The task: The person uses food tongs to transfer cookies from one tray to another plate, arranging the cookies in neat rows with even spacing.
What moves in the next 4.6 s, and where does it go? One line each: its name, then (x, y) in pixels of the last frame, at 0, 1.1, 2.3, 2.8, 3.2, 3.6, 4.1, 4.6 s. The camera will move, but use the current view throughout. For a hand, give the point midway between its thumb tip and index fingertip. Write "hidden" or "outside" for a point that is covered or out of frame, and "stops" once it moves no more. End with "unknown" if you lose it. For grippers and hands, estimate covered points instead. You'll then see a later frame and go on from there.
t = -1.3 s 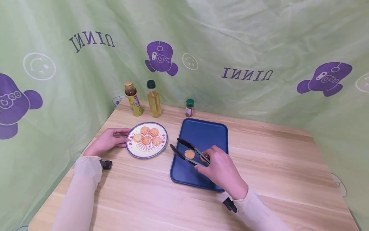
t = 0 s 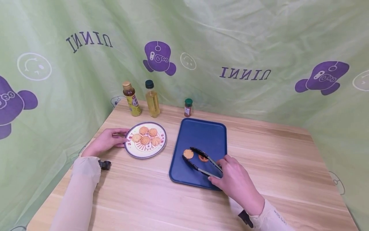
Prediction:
black-tipped metal tongs: (206, 166) (205, 162) (161, 157) (153, 156) (153, 156) (154, 156) (167, 157) (198, 161)
round golden cookie: (189, 154) (187, 150) (144, 147) (137, 146) stops
right hand: (214, 174) (213, 170) (168, 163) (159, 160) (159, 160) (161, 162) (175, 164) (204, 168)

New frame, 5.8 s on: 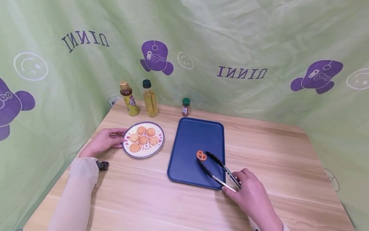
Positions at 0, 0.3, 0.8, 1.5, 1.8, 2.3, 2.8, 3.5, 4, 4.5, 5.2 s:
black-tipped metal tongs: (222, 175) (222, 174) (221, 172) (199, 167) (182, 163) (167, 160) (167, 160) (167, 160) (179, 160) (212, 153) (251, 154)
pretzel-shaped cookie: (201, 155) (201, 155) (201, 154) (178, 151) (161, 149) (146, 148) stops
right hand: (229, 184) (229, 184) (228, 182) (207, 176) (190, 171) (173, 165) (172, 165) (173, 166) (185, 166) (217, 161) (255, 163)

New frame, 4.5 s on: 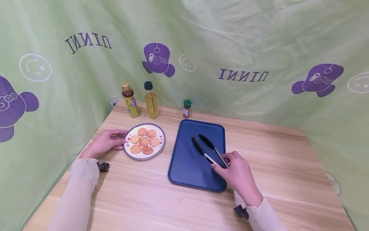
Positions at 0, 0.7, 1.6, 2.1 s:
black-tipped metal tongs: (213, 155) (252, 157) (262, 158) (263, 159)
right hand: (218, 163) (256, 165) (267, 167) (267, 170)

